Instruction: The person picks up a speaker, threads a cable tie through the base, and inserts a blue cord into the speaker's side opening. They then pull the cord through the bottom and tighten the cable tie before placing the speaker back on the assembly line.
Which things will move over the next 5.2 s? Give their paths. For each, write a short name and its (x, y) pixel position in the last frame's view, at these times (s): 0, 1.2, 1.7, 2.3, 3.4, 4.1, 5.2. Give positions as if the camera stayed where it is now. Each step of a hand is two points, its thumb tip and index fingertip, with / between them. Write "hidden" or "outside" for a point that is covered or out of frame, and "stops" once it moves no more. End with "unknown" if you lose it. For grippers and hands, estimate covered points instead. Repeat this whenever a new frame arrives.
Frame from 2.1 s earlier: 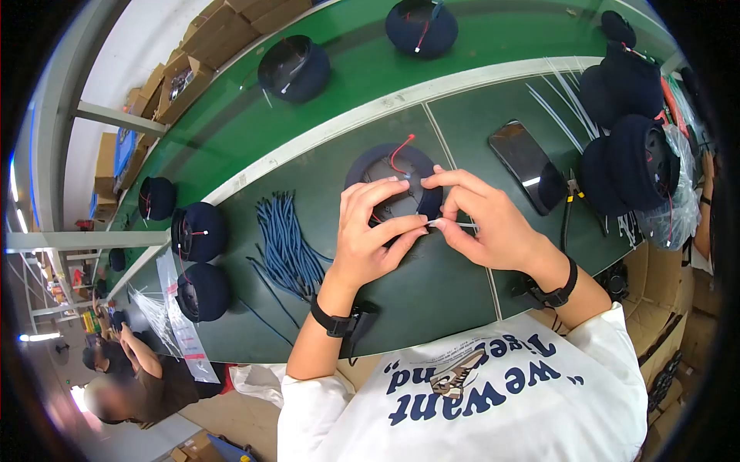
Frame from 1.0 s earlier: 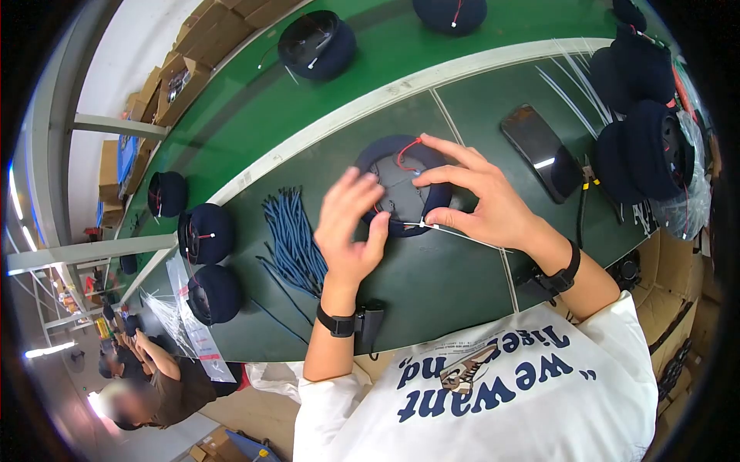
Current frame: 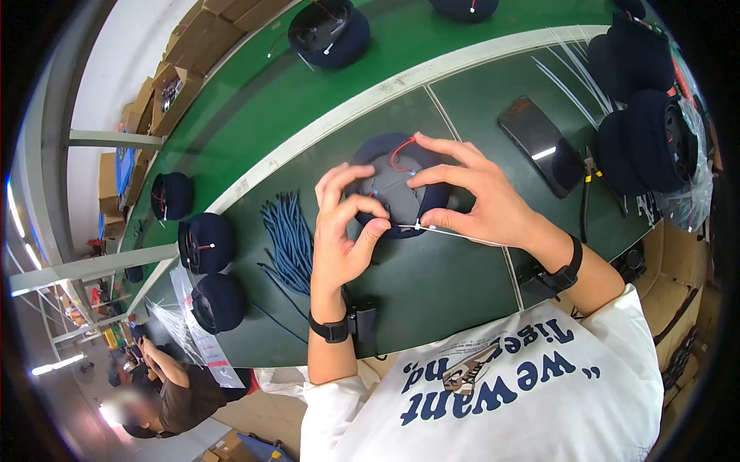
navy fabric speaker: (399, 185) (387, 188) (397, 169) (402, 165) (402, 165) (444, 190) (461, 183)
blue cord: hidden hidden hidden (281, 223) (416, 232) (507, 195) (503, 221)
white cable tie: (457, 234) (429, 248) (468, 206) (513, 217) (513, 217) hidden (541, 150)
left hand: (390, 214)/(378, 211) (406, 239)/(339, 169) (306, 211)/(287, 207) (285, 218)/(280, 221) (401, 236)/(393, 224) (451, 253)/(414, 155) (466, 238)/(439, 207)
right hand: (428, 223)/(419, 187) (453, 196)/(450, 178) (440, 186)/(434, 122) (350, 249)/(343, 269) (419, 233)/(404, 222) (484, 198)/(479, 190) (482, 229)/(479, 225)

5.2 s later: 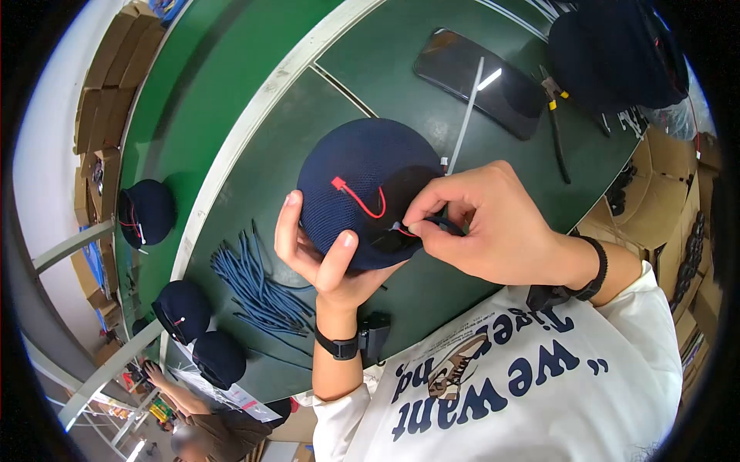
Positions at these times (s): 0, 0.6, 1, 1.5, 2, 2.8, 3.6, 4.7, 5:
navy fabric speaker: (370, 191) (370, 191) (365, 191) (301, 173) (208, 75) outside stops
navy fabric speaker: (217, 14) (217, 14) (217, 14) (217, 14) outside outside (321, 184) (318, 205) (325, 213)
blue cord: (443, 224) (456, 230) (446, 250) (338, 208) hidden hidden (134, 46) stops
white cable tie: (465, 115) (482, 122) (465, 114) (360, 65) (190, 21) outside hidden hidden hidden
white cable tie: hidden hidden hidden hidden outside outside (390, 239) (420, 247) (416, 260)
left hand: (415, 234)/(350, 233) (413, 229)/(353, 233) (417, 227)/(348, 229) (364, 206)/(239, 187) (239, 85)/(158, 97) (317, 162)/(263, 113) (364, 252)/(363, 251) (375, 251)/(371, 259) (370, 295)/(324, 287)
right hand: (426, 226)/(420, 223) (419, 234)/(412, 224) (426, 249)/(407, 210) (474, 87)/(467, 48) outside outside (402, 240)/(402, 225) (484, 260)/(484, 223) (357, 185)/(328, 125)

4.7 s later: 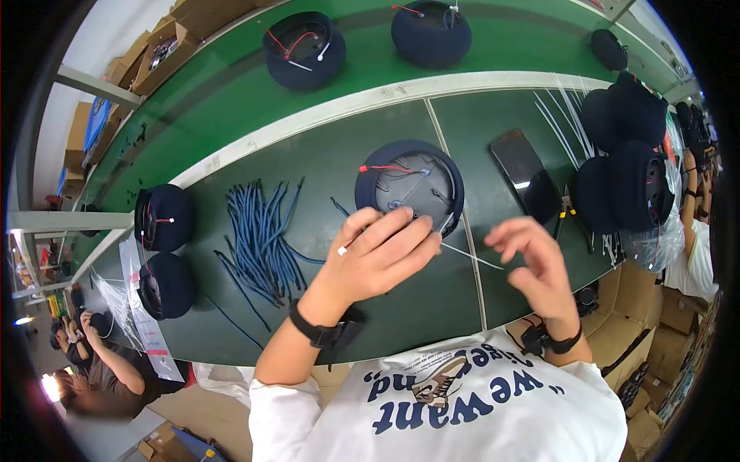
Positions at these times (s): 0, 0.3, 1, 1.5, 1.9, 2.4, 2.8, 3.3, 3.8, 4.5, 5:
navy fabric speaker: (409, 188) (413, 198) (410, 194) (418, 195) (428, 204) (438, 210) (428, 205) (417, 202) (419, 208) (430, 166) (430, 161)
blue cord: (341, 208) (341, 208) (341, 208) (341, 208) (341, 208) (341, 208) (341, 208) (341, 208) (341, 208) (341, 208) (414, 274)
white cable tie: (465, 253) (465, 256) (446, 272) (436, 237) (454, 287) (460, 289) (458, 268) (460, 264) (461, 271) (474, 229) (475, 232)
left hand: (423, 246)/(430, 244) (384, 287)/(356, 259) (417, 256)/(413, 165) (429, 239)/(418, 174) (411, 221)/(412, 162) (341, 226)/(333, 163) (442, 273)/(449, 254) (440, 263)/(443, 259) (393, 231)/(375, 159) (371, 254)/(344, 235) (390, 303)/(388, 297)
right hand: (504, 278)/(506, 258) (447, 191)/(443, 144) (449, 223)/(439, 208) (430, 214)/(424, 185) (447, 194)/(434, 147) (466, 261)/(472, 228) (461, 271)/(474, 272) (465, 274)/(482, 273) (487, 199)/(477, 167) (469, 150)/(464, 116) (422, 274)/(400, 271)

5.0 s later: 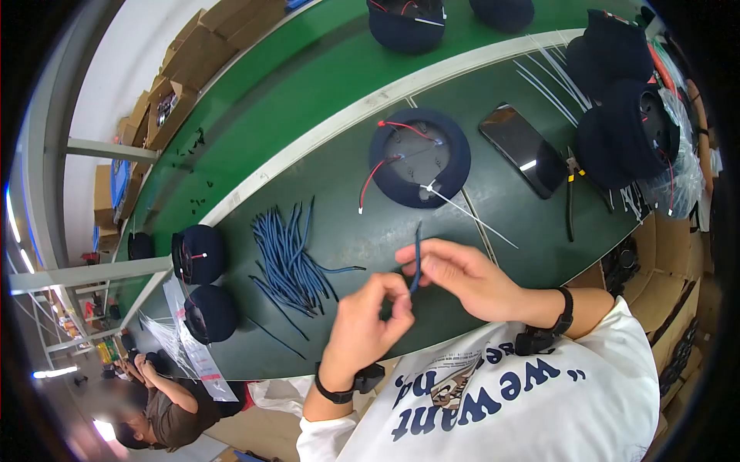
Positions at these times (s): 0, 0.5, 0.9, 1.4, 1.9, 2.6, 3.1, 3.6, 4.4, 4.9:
navy fabric speaker: (420, 158) (420, 158) (420, 158) (443, 195) (443, 186) (448, 180) (442, 175) (320, 73) (389, 28) (389, 28)
navy fabric speaker: (406, 21) (406, 21) (406, 21) (406, 21) hidden hidden hidden outside (423, 165) (426, 160)
blue cord: (416, 266) (434, 238) (447, 185) (498, 194) (494, 203) (494, 205) (473, 187) (325, 64) hidden hidden
white cable tie: (468, 214) (468, 214) (468, 214) (565, 209) (527, 176) (528, 170) (522, 164) (351, 26) (390, 4) (390, 4)
white cable tie: (429, 22) (429, 22) (429, 22) hidden hidden hidden hidden hidden (474, 212) (465, 219)
left hand: (401, 297)/(397, 291) (403, 241)/(426, 226) (429, 218)/(416, 165) (451, 248)/(432, 156) (460, 230)/(423, 173) (464, 224)/(426, 173) (455, 218)/(410, 166) (349, 80)/(273, 79) (410, 222)/(413, 196) (442, 227)/(445, 216)
right hand: (420, 264)/(403, 265) (491, 192)/(467, 167) (454, 192)/(446, 183) (469, 213)/(473, 206) (460, 224)/(461, 217) (459, 226)/(463, 213) (457, 248)/(456, 231) (476, 4)/outside (477, 236)/(476, 215) (475, 228)/(471, 214)

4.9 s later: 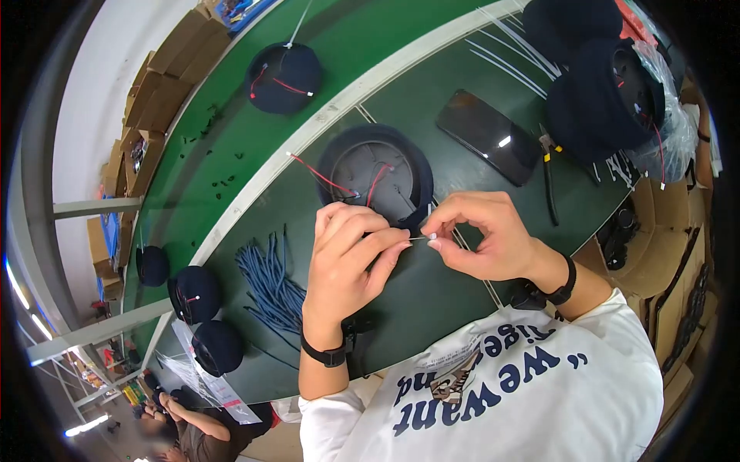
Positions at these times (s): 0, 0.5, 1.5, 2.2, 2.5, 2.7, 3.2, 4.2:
navy fabric speaker: (375, 179) (375, 178) (377, 199) (377, 197) (380, 198) (380, 202) (391, 203) (393, 200)
white cable tie: (421, 238) (417, 225) (433, 256) (414, 243) (429, 227) (430, 242) (453, 262) (468, 252)
left hand: (403, 244)/(402, 235) (412, 244)/(416, 230) (399, 259)/(346, 168) (412, 247)/(402, 232) (406, 237)/(401, 237) (398, 259)/(306, 193) (405, 264)/(350, 161) (416, 254)/(361, 173)
right hand: (437, 241)/(428, 229) (427, 244)/(424, 234) (400, 200)/(365, 164) (429, 248)/(434, 239) (450, 227)/(462, 227) (478, 171)/(456, 158) (427, 259)/(405, 148) (423, 241)/(420, 229)

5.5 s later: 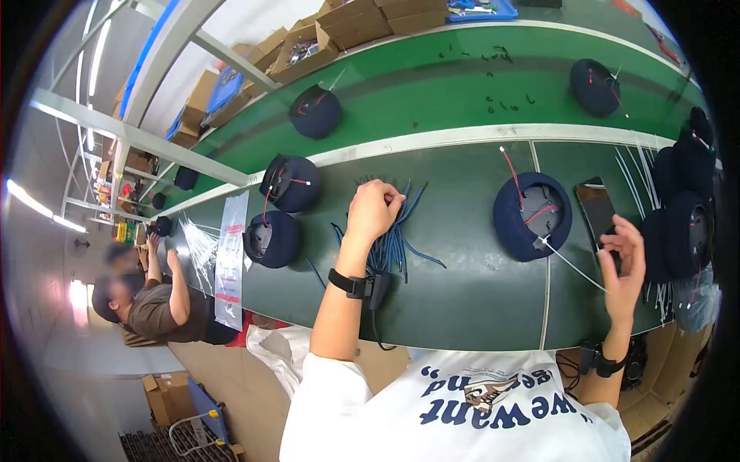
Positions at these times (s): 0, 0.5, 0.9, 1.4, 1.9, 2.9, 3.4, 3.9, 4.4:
navy fabric speaker: (532, 216) (532, 216) (532, 216) (532, 216) (547, 236) (558, 236) (558, 235) (556, 231) (502, 86)
blue cord: hidden (369, 192) (477, 281) (540, 295) (606, 259) (575, 283) (570, 274) (576, 259) (512, 72)
white cable tie: (572, 266) (572, 266) (572, 266) (572, 266) (589, 255) (617, 235) (616, 230) (617, 225) (528, 50)
left hand: (403, 200)/(395, 197) (381, 176)/(375, 173) (447, 274)/(452, 261) (517, 293)/(515, 284) (522, 283)/(528, 189) (540, 277)/(562, 216) (543, 285)/(560, 212) (544, 283)/(553, 208) (524, 108)/(469, 65)
right hand: (603, 253)/(616, 227) (538, 318)/(532, 311) (531, 252)/(500, 244) (525, 294)/(524, 283) (588, 250)/(588, 242) (563, 279)/(565, 269) (564, 282)/(567, 266) (590, 265)/(590, 254) (561, 267)/(558, 264)

